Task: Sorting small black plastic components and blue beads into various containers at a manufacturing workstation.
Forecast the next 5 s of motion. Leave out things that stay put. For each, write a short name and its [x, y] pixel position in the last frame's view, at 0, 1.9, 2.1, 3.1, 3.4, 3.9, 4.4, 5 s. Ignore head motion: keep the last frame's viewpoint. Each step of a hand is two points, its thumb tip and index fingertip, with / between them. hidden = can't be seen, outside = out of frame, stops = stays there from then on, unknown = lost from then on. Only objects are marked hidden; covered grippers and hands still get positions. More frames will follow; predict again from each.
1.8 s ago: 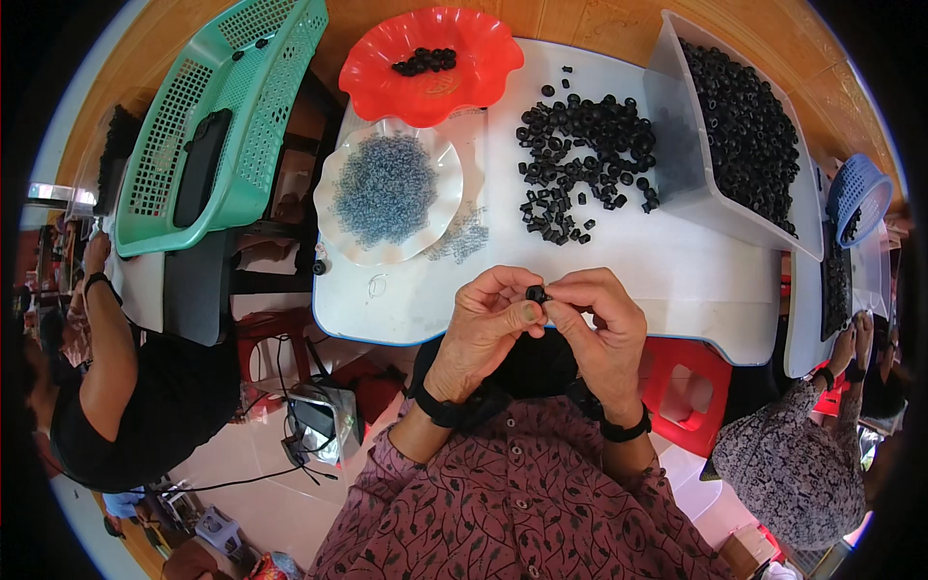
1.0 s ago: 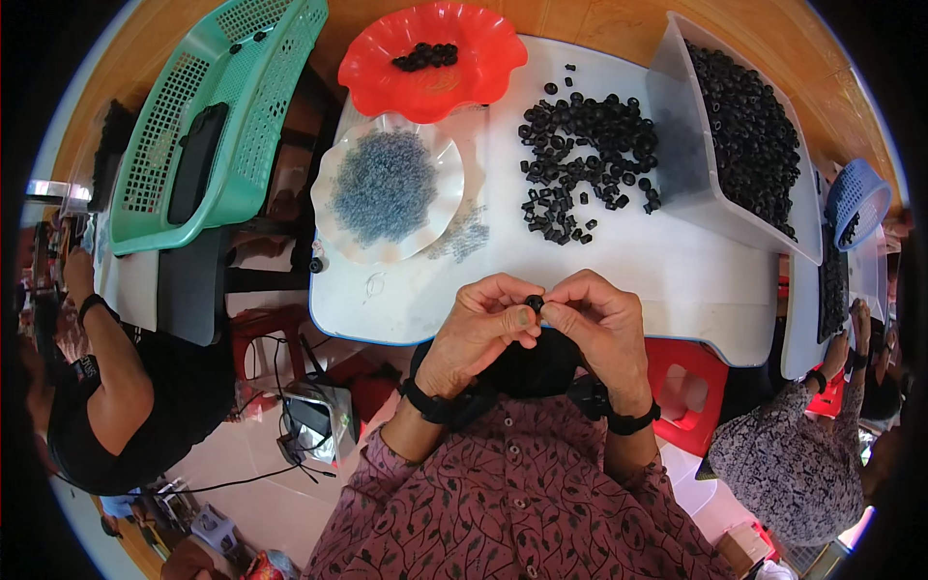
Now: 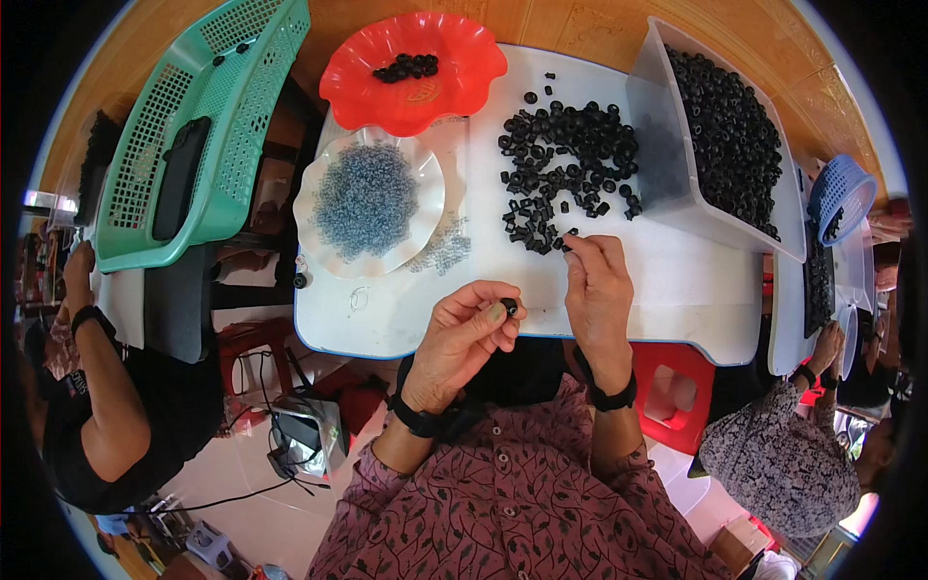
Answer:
small black cylindrical insert: [566, 245] [531, 303] [528, 302] stops
right hand: [577, 256]/[576, 244] [537, 310]/[529, 293] [533, 311]/[528, 293] [531, 307]/[528, 291] stops

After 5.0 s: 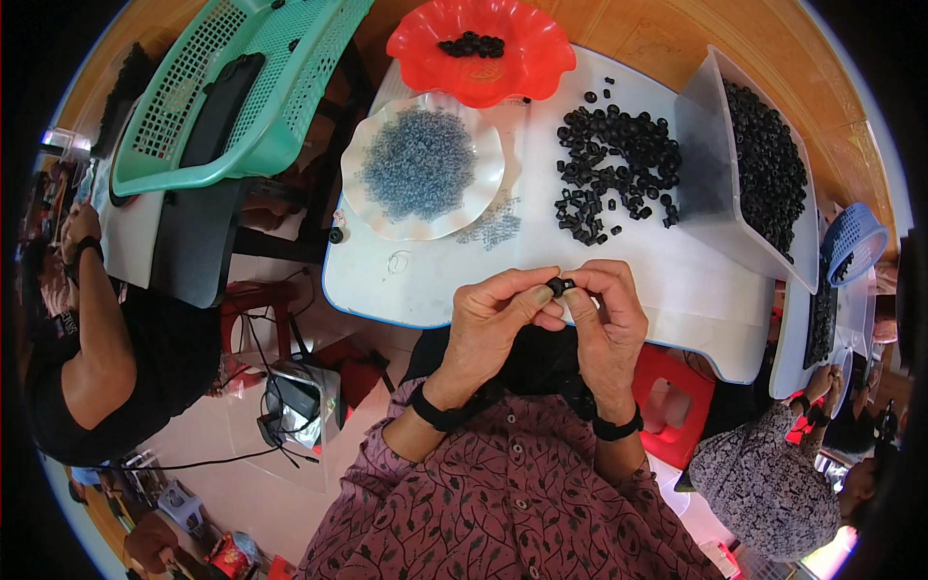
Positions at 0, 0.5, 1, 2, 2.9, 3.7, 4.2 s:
black round plastic cap: [554, 287] [549, 288] hidden hidden hidden hidden [543, 314]
small black cylindrical insert: [567, 284] [562, 285] hidden hidden hidden hidden [557, 312]
left hand: [543, 294]/[553, 271] [535, 285]/[548, 269] [549, 290]/[552, 278] [545, 299]/[554, 282] [536, 291]/[548, 275] [523, 309]/[534, 288] [552, 333]/[548, 295]
right hand: [569, 290]/[572, 278] [566, 290]/[569, 279] [558, 298]/[556, 288] [526, 286]/[546, 254] [531, 271]/[550, 244] [545, 316]/[539, 295] [569, 319]/[558, 304]

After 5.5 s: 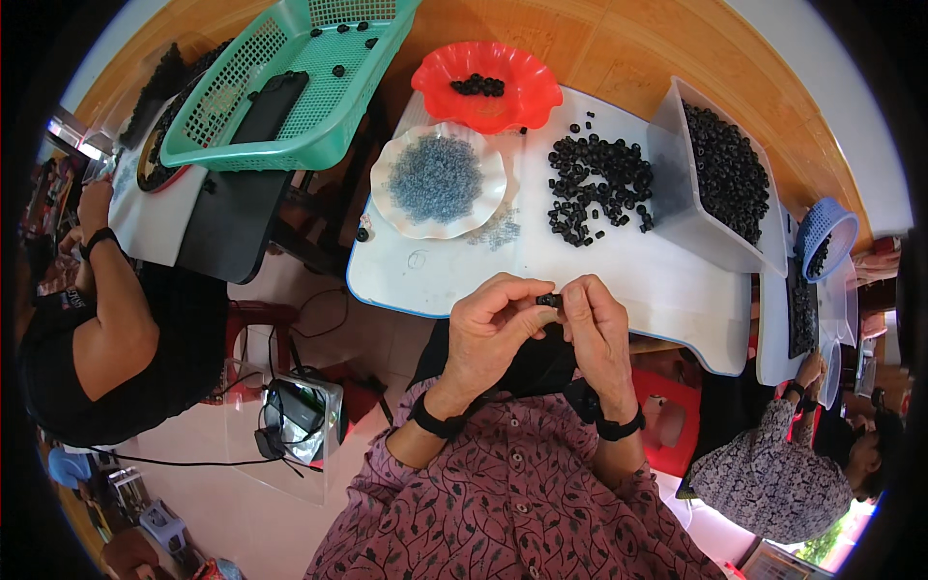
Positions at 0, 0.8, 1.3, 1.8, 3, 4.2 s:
black round plastic cap: [545, 300] [542, 311] [540, 325] [543, 313] [534, 303] [518, 293]
left hand: [548, 313]/[548, 287] [543, 324]/[542, 297] [539, 335]/[544, 315] [544, 331]/[546, 305] [527, 310]/[535, 290] [501, 285]/[526, 282]
right hand: [571, 288]/[564, 306] [561, 297]/[557, 319] [555, 316]/[562, 330] [568, 314]/[559, 328] [538, 316]/[546, 299] [535, 307]/[541, 272]

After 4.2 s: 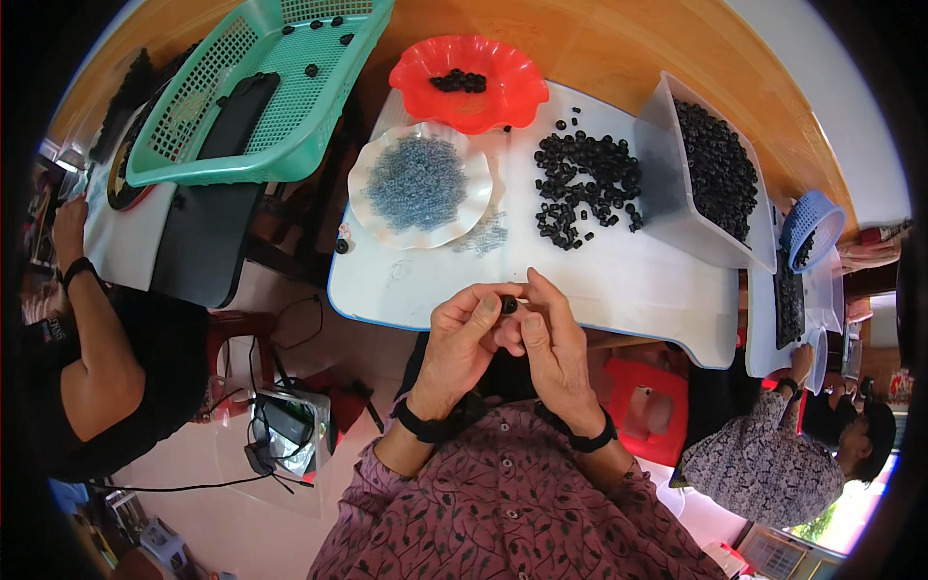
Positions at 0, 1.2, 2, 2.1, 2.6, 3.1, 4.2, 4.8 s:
black round plastic cap: [508, 304] [520, 257] [441, 94] stops
black round plastic cap: hidden hidden hidden hidden [609, 228] [541, 293] [504, 295] [477, 284]
left hand: [490, 297]/[515, 291] [491, 281]/[485, 264] [474, 275]/[472, 262] [476, 274]/[473, 261] [475, 274]/[472, 262] [509, 298]/[515, 285] [501, 299]/[507, 284] [471, 286]/[478, 270]
right hand: [525, 318]/[529, 280] [535, 258]/[525, 248] [595, 209]/[593, 199] [620, 220]/[620, 207] [613, 236]/[614, 221] [551, 297]/[540, 291] [519, 299]/[514, 296] [509, 247]/[507, 239]

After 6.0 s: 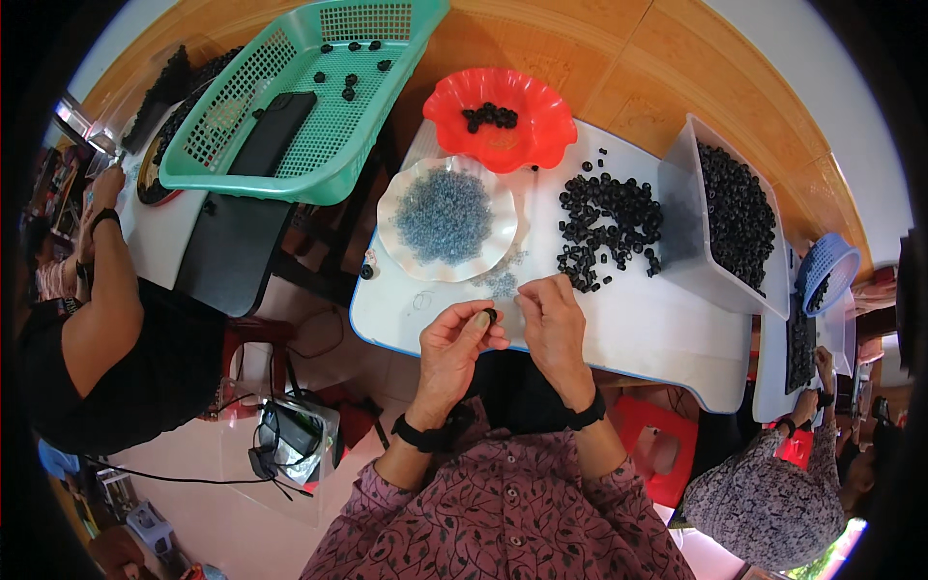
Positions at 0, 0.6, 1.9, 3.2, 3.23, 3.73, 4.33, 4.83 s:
black round plastic cap: [490, 316] [517, 321] hidden [529, 330] [529, 330] [530, 337] stops
small translucent blue bead: hidden [527, 321] [540, 335] [540, 341] [540, 341] hidden hidden hidden
left hand: [481, 316]/[490, 302] [510, 321]/[519, 306] [530, 338]/[535, 327] [520, 337]/[529, 314] [519, 336]/[528, 315] [518, 340]/[528, 320] [516, 342]/[532, 325] [528, 343]/[538, 327]
right hand: [526, 298]/[526, 290] [541, 314]/[535, 306] [549, 334]/[550, 332] [558, 334]/[552, 336] [558, 334]/[552, 336] [549, 340]/[548, 334] stops

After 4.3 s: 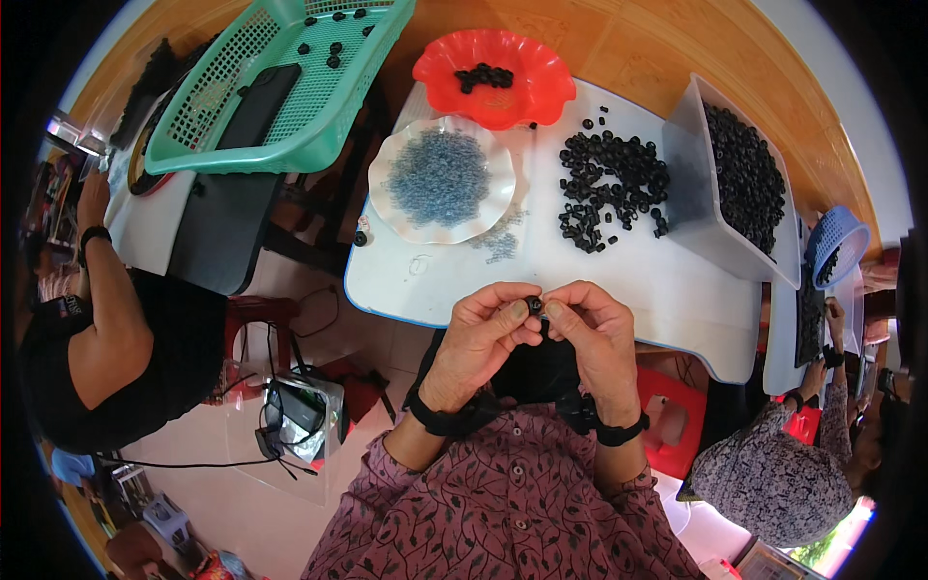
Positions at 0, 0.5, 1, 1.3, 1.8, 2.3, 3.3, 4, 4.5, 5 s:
black round plastic cap: [534, 304] [538, 303] [538, 302] [539, 301] [538, 302] [547, 301] [556, 298] stops
small black cylindrical insert: [612, 239] [612, 239] [612, 239] [613, 246] [615, 256] [598, 279] [572, 291] stops
left hand: [518, 306]/[534, 289] [530, 308]/[541, 291] [528, 298]/[541, 288] [528, 297]/[541, 285] [529, 299]/[542, 287] [535, 297]/[549, 286] [540, 292]/[561, 280] [542, 295]/[557, 282] [541, 296]/[558, 281] [542, 304]/[554, 286]
right hand: [555, 305]/[549, 301] [551, 303]/[553, 299] [620, 262]/[617, 239] [618, 260]/[612, 244] [616, 268]/[615, 256] [603, 282]/[596, 266] [577, 300]/[572, 282] [571, 304]/[566, 285] stops

